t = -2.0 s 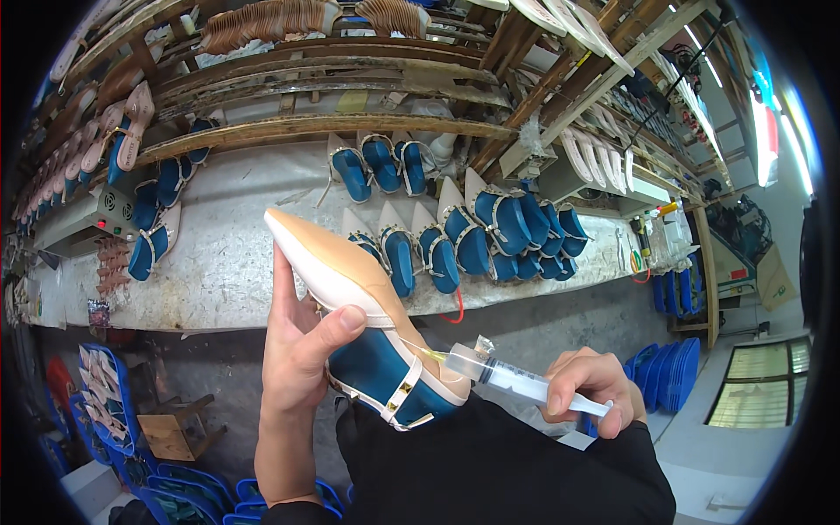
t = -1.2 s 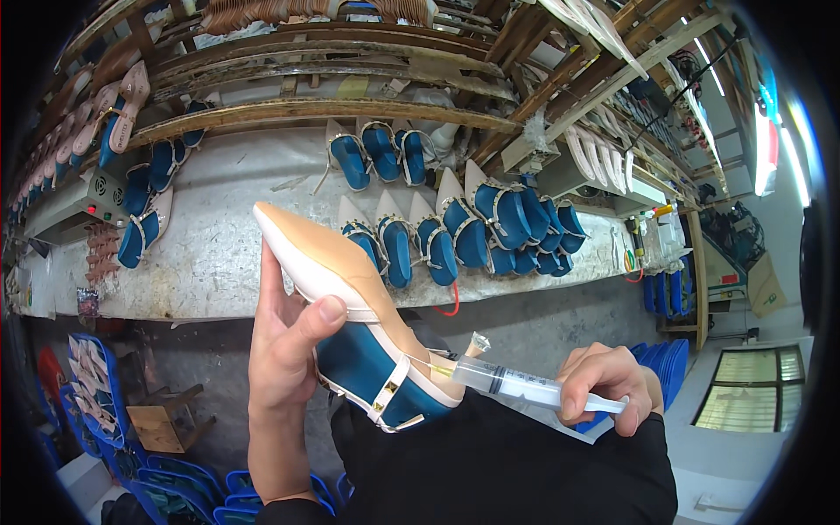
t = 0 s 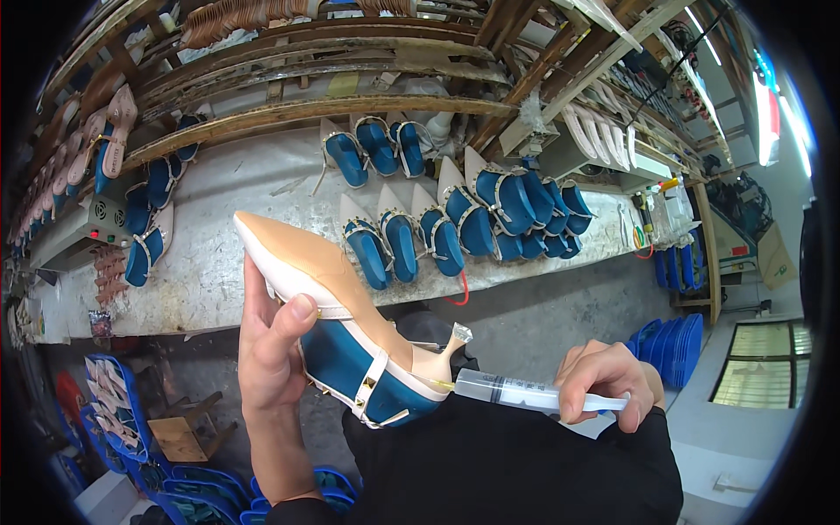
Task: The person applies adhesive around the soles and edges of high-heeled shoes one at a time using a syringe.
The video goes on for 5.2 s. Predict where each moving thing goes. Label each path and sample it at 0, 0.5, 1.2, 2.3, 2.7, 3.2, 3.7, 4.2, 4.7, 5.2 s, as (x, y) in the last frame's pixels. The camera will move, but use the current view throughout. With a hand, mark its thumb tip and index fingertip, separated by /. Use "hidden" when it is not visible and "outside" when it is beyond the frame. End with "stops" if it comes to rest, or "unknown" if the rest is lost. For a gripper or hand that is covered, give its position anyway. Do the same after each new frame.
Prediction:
cream studded high-heeled shoe on blue last: (341, 325) (294, 281) (312, 254) (294, 163) (312, 163) stops
clear plastic glue syringe: (522, 394) (592, 304) (576, 265) (577, 243) (594, 233) (524, 247) (473, 283) (358, 280) (388, 248) (435, 254)
cream studded high-heeled shoe on blue last: (148, 249) (148, 249) (148, 249) (148, 249) (148, 249) (148, 249) (148, 249) (148, 249) (157, 246) (191, 288)
left hand: (310, 302)/(274, 230) (312, 256)/(268, 222) (315, 278)/(291, 273) (304, 173)/(282, 167) (497, 251)/(492, 238) (526, 225)/(518, 220) (469, 266)/(463, 263) (335, 261)/(351, 264) (149, 264)/(138, 255) (182, 298)/(177, 290)
right hand: (643, 428)/(557, 411) (690, 332)/(637, 316) (621, 333)/(596, 286) (605, 287)/(574, 252) (625, 264)/(590, 236) (554, 290)/(531, 290) (547, 296)/(540, 292) (371, 294)/(358, 269) (368, 278)/(388, 243) (439, 289)/(442, 246)

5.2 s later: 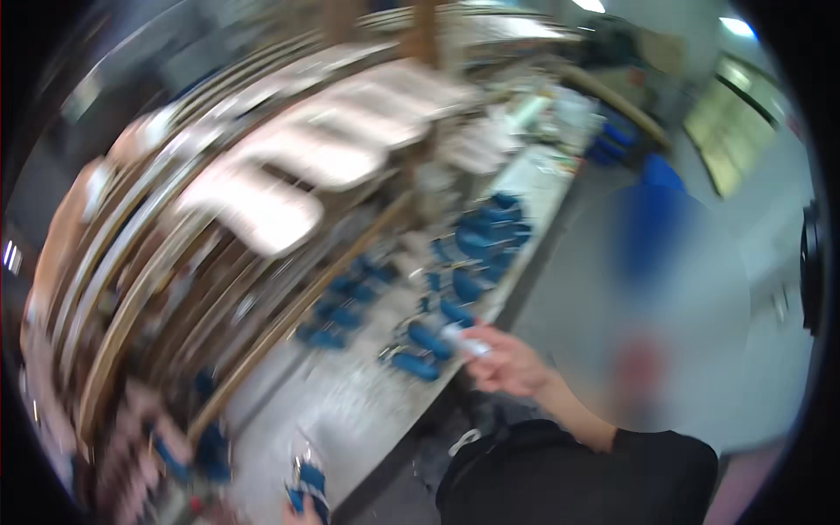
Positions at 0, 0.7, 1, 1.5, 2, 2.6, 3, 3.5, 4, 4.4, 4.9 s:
clear plastic glue syringe: (465, 341) (645, 214) (646, 228) (625, 217) (565, 277) (612, 293) (601, 299) (596, 315) (601, 325) (599, 333) (596, 338)
cream studded high-heeled shoe on blue last: (308, 483) (542, 338) (572, 285) (566, 289) (549, 314) (525, 337) (509, 346) (506, 358) (501, 369) (498, 373) (495, 378)
left hand: (311, 494)/(300, 492) (549, 336)/(526, 323) (581, 277)/(555, 276) (575, 282)/(564, 270) (553, 311)/(535, 301) (529, 356)/(504, 309) (509, 371)/(484, 331) (508, 386)/(483, 334) (502, 398)/(473, 350) (492, 404)/(477, 347) (486, 410)/(478, 350)
right hand: (485, 359)/(463, 332) (666, 250)/(652, 231) (665, 268)/(663, 245) (653, 268)/(639, 236) (586, 338)/(583, 298) (664, 300)/(643, 299) (649, 313)/(629, 307) (644, 329)/(626, 324) (646, 338)/(631, 334) (640, 349)/(628, 344) (639, 351)/(625, 347)

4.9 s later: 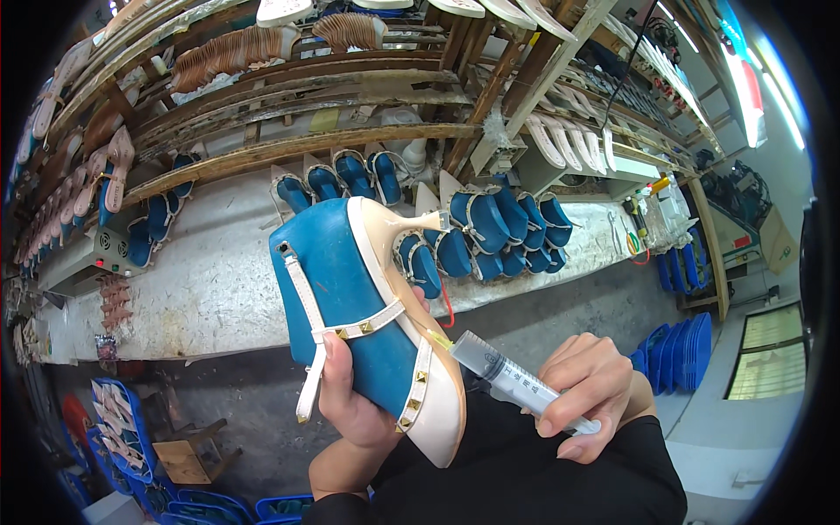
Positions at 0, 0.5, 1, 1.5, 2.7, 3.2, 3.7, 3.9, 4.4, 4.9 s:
clear plastic glue syringe: (517, 383) (520, 379) (524, 389) (522, 390) (513, 410) (503, 415) (494, 413) (495, 413) (496, 415) (502, 417)
cream studded high-heeled shoe on blue last: (369, 323) (364, 324) (349, 322) (340, 323) (307, 325) (285, 336) (294, 340) (296, 338) (291, 328) (287, 319)
left hand: (315, 335)/(376, 276) (313, 338)/(363, 280) (302, 343)/(338, 289) (292, 343)/(337, 284) (263, 359)/(299, 286) (236, 367)/(268, 294) (228, 346)/(264, 295) (234, 336)/(263, 295) (232, 320)/(250, 289) (230, 305)/(242, 282)
right hand: (552, 448)/(541, 426) (561, 441)/(549, 421) (571, 446)/(555, 427) (567, 450)/(550, 431) (561, 460)/(540, 446) (553, 465)/(534, 452) (542, 462)/(524, 452) unknown

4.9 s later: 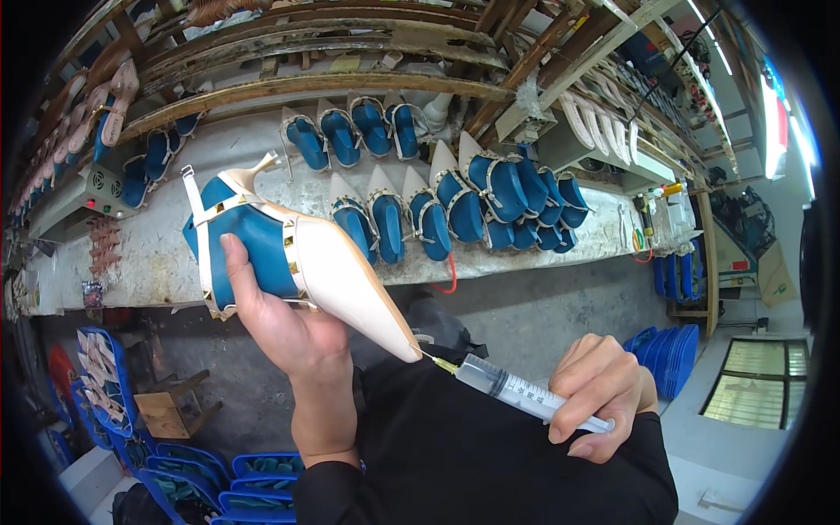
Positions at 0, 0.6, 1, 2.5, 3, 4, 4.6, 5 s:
clear plastic glue syringe: (526, 395) (533, 397) (607, 271) (463, 329) (506, 313) (584, 213) (628, 266) (617, 271)
cream studded high-heeled shoe on blue last: (293, 262) (297, 257) (327, 263) (340, 266) (361, 253) (489, 252) (487, 235) (491, 228)
left hand: (228, 242)/(245, 216) (227, 238)/(244, 213) (269, 242)/(308, 205) (304, 294)/(346, 222) (331, 289)/(366, 207) (492, 266)/(465, 215) (497, 255)/(469, 201) (494, 239)/(476, 195)
right hand: (568, 446)/(552, 434) (574, 448)/(559, 432) (575, 430)/(618, 330) (447, 437)/(453, 390) (477, 429)/(505, 368) (592, 331)/(612, 251) (682, 343)/(661, 301) (669, 348)/(646, 301)

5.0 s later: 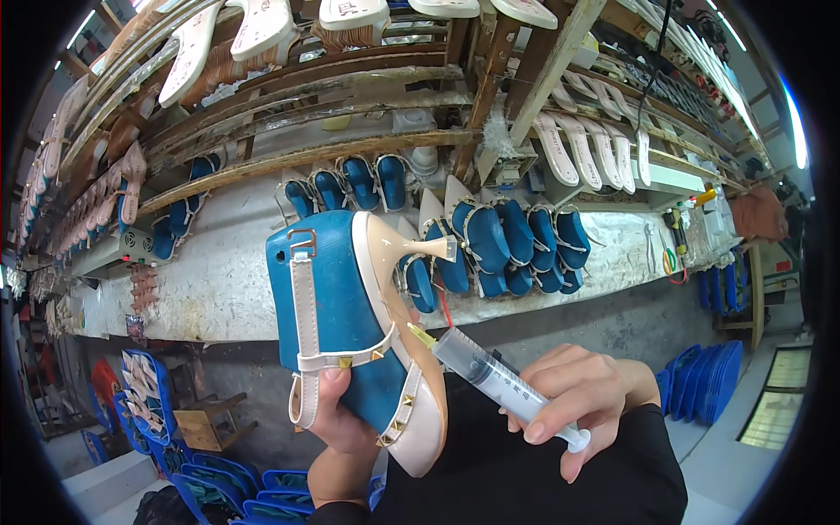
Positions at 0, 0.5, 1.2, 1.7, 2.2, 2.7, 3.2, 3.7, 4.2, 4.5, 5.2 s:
clear plastic glue syringe: (505, 386) (493, 389) (489, 391) (439, 320) (441, 196) (426, 214) (505, 225) (456, 338) (446, 330) (455, 331) (455, 348)
cream studded high-heeled shoe on blue last: (357, 339) (349, 340) (337, 341) (337, 302) (356, 254) (359, 257) (335, 257) (343, 266) (340, 266) (336, 271) (332, 282)
left hand: (328, 363)/(367, 295) (327, 372)/(359, 298) (308, 364)/(336, 298) (290, 287)/(330, 265) (375, 340)/(397, 315) (396, 287)/(354, 235) (375, 307)/(286, 189) (368, 332)/(304, 191) (376, 338)/(301, 193) (373, 343)/(295, 196) (374, 351)/(286, 204)
right hand: (567, 478)/(524, 432) (563, 478)/(513, 432) (567, 479)/(512, 433) (380, 434)/(395, 368) (392, 251)/(427, 205) (378, 266)/(406, 222) (528, 451)/(490, 296) (522, 498)/(450, 415) (510, 497)/(452, 405) (541, 502)/(467, 403) (560, 511)/(476, 418)

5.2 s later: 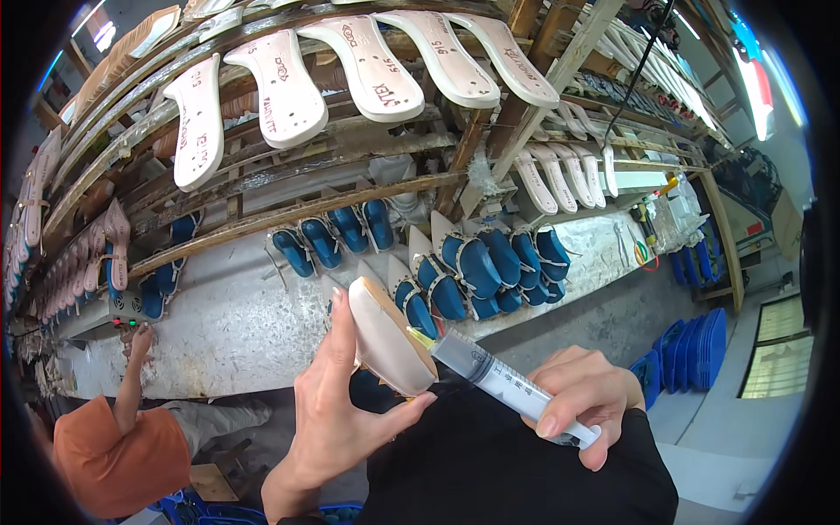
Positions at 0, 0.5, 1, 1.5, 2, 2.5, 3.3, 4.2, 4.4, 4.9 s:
clear plastic glue syringe: (509, 385) (511, 392) (514, 398) (514, 405) (515, 407) (514, 407) (522, 408) (600, 392) (610, 390) (610, 399)
cream studded high-heeled shoe on blue last: (385, 346) (383, 352) (373, 353) (367, 351) (365, 353) (369, 357) (382, 361) (488, 344) (503, 346) (506, 359)
left hand: (424, 394)/(334, 285) (423, 399)/(328, 287) (422, 398)/(319, 282) (418, 396)/(306, 273) (402, 390)/(307, 271) (385, 376)/(311, 271) (379, 359)/(319, 269) (501, 333)/(438, 253) (518, 338)/(448, 257) (517, 348)/(448, 273)
right hand: (602, 472)/(536, 427) (610, 465)/(541, 429) (616, 457)/(544, 428) (614, 457)/(547, 432) (612, 455)/(547, 434) (605, 456)/(541, 432) (609, 455)/(551, 432) (670, 414)/(620, 405) (679, 407)/(629, 404) (674, 417)/(628, 411)

